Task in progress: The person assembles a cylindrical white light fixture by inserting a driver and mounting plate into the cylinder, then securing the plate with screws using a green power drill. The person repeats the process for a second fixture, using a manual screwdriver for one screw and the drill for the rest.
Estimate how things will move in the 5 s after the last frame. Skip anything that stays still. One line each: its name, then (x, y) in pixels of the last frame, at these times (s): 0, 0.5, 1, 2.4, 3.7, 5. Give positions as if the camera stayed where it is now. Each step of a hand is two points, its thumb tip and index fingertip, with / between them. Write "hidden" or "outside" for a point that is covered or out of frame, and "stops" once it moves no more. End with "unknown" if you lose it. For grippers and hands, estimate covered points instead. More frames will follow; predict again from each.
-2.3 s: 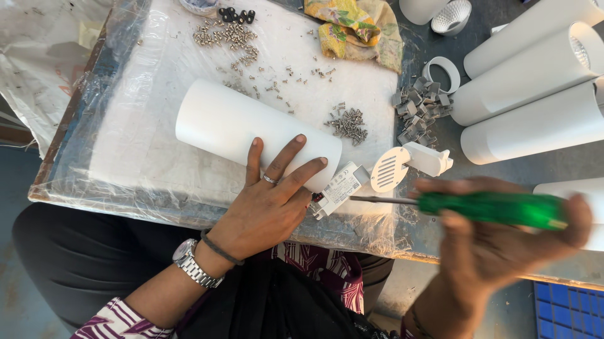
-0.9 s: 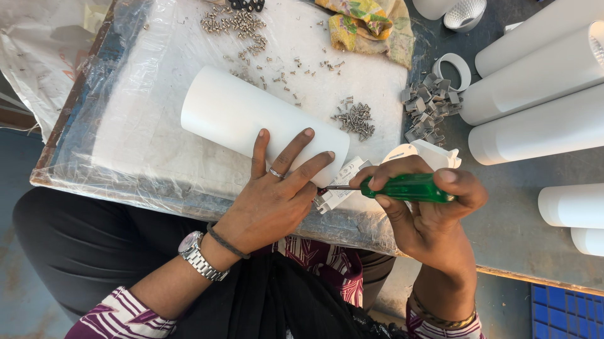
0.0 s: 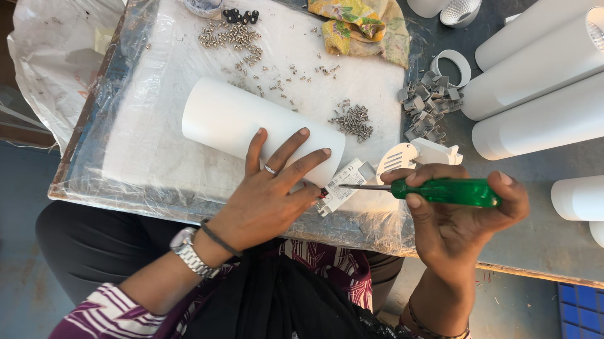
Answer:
white cylindrical fixture housing: (262, 131) (262, 133) (262, 130) (266, 136) (261, 141) (254, 148)
green-handled screwdriver: (422, 190) (425, 191) (424, 191) (424, 196) (395, 182) (531, 219)
left hand: (314, 203)/(307, 202) (317, 203)/(304, 206) (308, 198)/(302, 199) (324, 198)/(318, 202) (324, 205)/(316, 204) (322, 205)/(309, 215)
right hand: (406, 192)/(482, 182) (409, 190)/(487, 184) (411, 191)/(488, 182) (408, 196)/(483, 195) (378, 193)/(421, 173) (529, 236)/(549, 231)

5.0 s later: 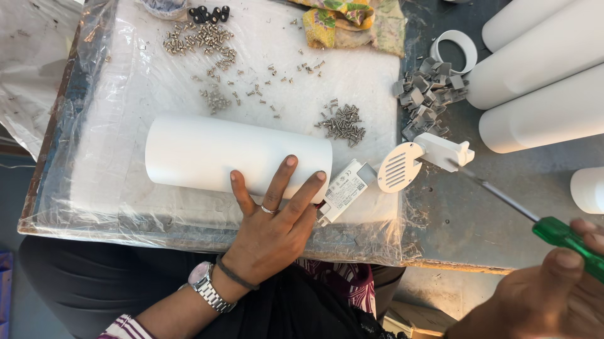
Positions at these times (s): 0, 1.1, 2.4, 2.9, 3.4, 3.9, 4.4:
white cylindrical fixture housing: (238, 158) (233, 157) (222, 158) (237, 138) (240, 121) (232, 159) (257, 154)
green-handled screwdriver: (547, 229) (479, 199) stops
white rectangular LED driver: (343, 191) (334, 200) (346, 184) (326, 175) (318, 182) (336, 175) (349, 171)
small grey terminal cover: hidden hidden (422, 138) (394, 130) (323, 167) (333, 163) (344, 159)
left hand: (315, 214)/(302, 225) (299, 219)/(308, 196) (312, 206)/(307, 153) (292, 200)/(286, 152) (285, 188)/(276, 142) (316, 204)/(308, 156) (328, 205)/(315, 155)
right hand: (545, 247)/(569, 242) (345, 216)/(338, 173) (407, 150)/(414, 131) (384, 139)/(399, 123) (319, 171)/(313, 153) (346, 166)/(348, 141) (347, 173)/(342, 147)

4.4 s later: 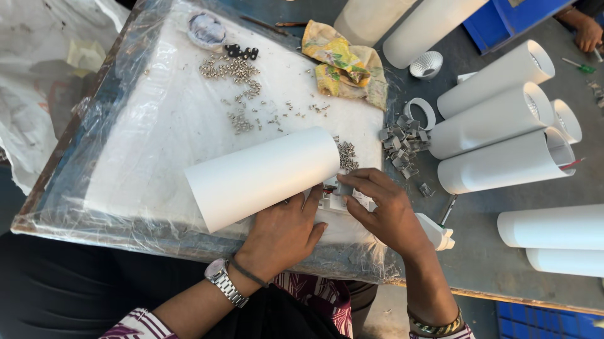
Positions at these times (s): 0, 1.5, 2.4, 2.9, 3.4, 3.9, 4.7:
white cylindrical fixture housing: (262, 177) (266, 177) (252, 193) (253, 178) (288, 190) (344, 210) (331, 204)
green-handled screwdriver: (446, 215) (446, 215) (446, 215) (446, 215) (446, 215) (446, 215) (472, 254)
white rectangular LED driver: (347, 198) (336, 196) (342, 193) (345, 209) (397, 220) (477, 227) (477, 227)
small grey terminal cover: (343, 187) (334, 193) (334, 206) (325, 196) hidden hidden hidden
left hand: (323, 228)/(314, 183) (325, 227)/(324, 184) (319, 222)/(319, 203) (325, 228)/(324, 197) (292, 215)/(312, 146) (351, 236)/(362, 168) (361, 219)/(345, 147)
right hand: (345, 200)/(343, 178) (339, 200)/(338, 192) (335, 214)/(336, 202) (326, 214)/(332, 192) (342, 209)/(343, 184) (448, 239)/(468, 236) (519, 242)/(483, 250)

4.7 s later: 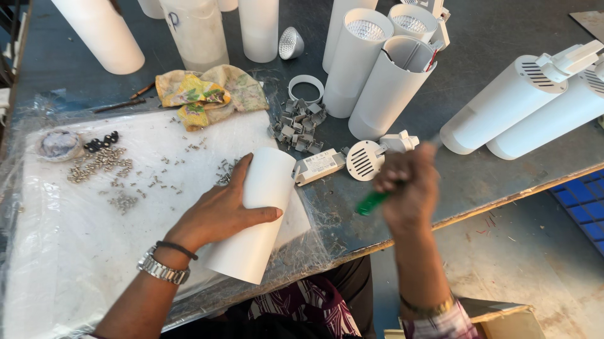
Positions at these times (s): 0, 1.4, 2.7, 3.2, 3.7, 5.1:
white cylindrical fixture housing: (253, 215) (239, 224) (258, 216) (274, 202) (251, 187) (246, 193)
green-handled screwdriver: (392, 186) (362, 143) (432, 176) stops
white rectangular LED driver: (319, 166) (319, 166) (319, 166) (344, 149) (143, 193) hidden
white vented mounting plate with track adapter: (379, 154) (379, 154) (385, 153) (488, 55) (123, 12) (127, 168)
left hand: (279, 214)/(246, 157) (262, 240)/(266, 175) (263, 242)/(259, 178) (254, 263)/(235, 178) (230, 242)/(180, 163) (203, 218)/(192, 155)
right hand: (432, 149)/(411, 175) (330, 143)/(328, 163) (390, 151)/(418, 125) (548, 32)/outside outside (180, 66)/(165, 65)

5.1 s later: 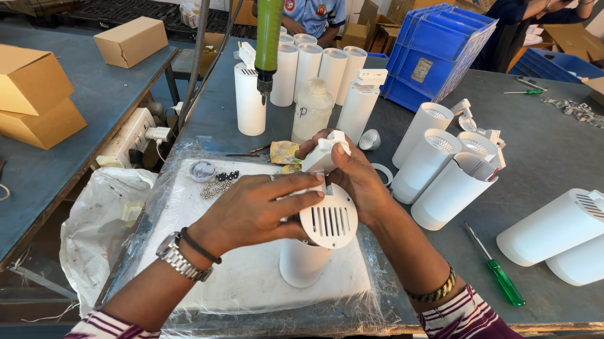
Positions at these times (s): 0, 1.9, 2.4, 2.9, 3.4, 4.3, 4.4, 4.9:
white cylindrical fixture housing: (306, 250) (325, 218) (320, 207) (309, 227) (315, 266) (332, 291) (330, 279) (333, 301)
white rectangular LED driver: hidden hidden hidden hidden (313, 291) (314, 286) (317, 279) (319, 281)
white vented mounting plate with track adapter: (327, 193) hidden hidden (347, 201) (339, 260) (372, 253) (405, 234) (374, 269)

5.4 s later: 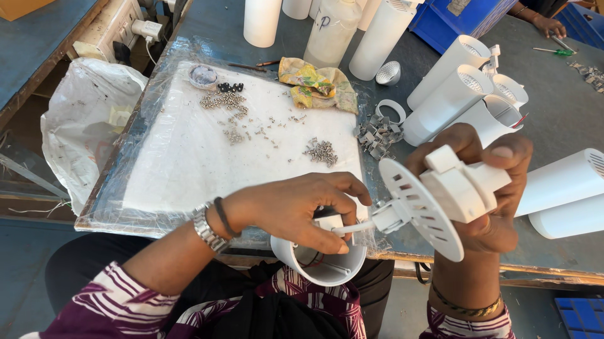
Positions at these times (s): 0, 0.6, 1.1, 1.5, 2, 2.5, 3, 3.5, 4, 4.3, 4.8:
white cylindrical fixture housing: (321, 247) (323, 270) (336, 294) (334, 278) (319, 242) (313, 244) (312, 234) (332, 225) (326, 228) (313, 228) (263, 196)
white rectangular LED driver: (330, 227) (331, 248) (327, 250) (327, 233) (319, 218) (310, 227) hidden hidden hidden hidden hidden
white vented mounting plate with track adapter: (439, 198) (472, 205) (435, 215) (401, 222) (368, 180) (359, 209) (336, 195) (345, 213) (341, 217) (339, 204) (301, 159)
left hand: (341, 253)/(344, 237) (314, 264)/(348, 246) (329, 268)/(331, 245) (328, 250)/(341, 228) (326, 226)/(361, 139) (323, 231)/(364, 154) (310, 205)/(347, 156) (356, 265)/(326, 169) (355, 259)/(317, 209) (343, 249)/(320, 205) (299, 194)/(277, 147)
right hand: (469, 218)/(491, 156) (504, 231)/(520, 169) (457, 231)/(478, 174) (424, 248)/(428, 198) (390, 200)/(373, 154) (372, 236)/(356, 190) (348, 219)/(328, 172) (364, 242)/(342, 206) (357, 234)/(333, 206) (342, 231)/(316, 188) (293, 171)/(277, 132)

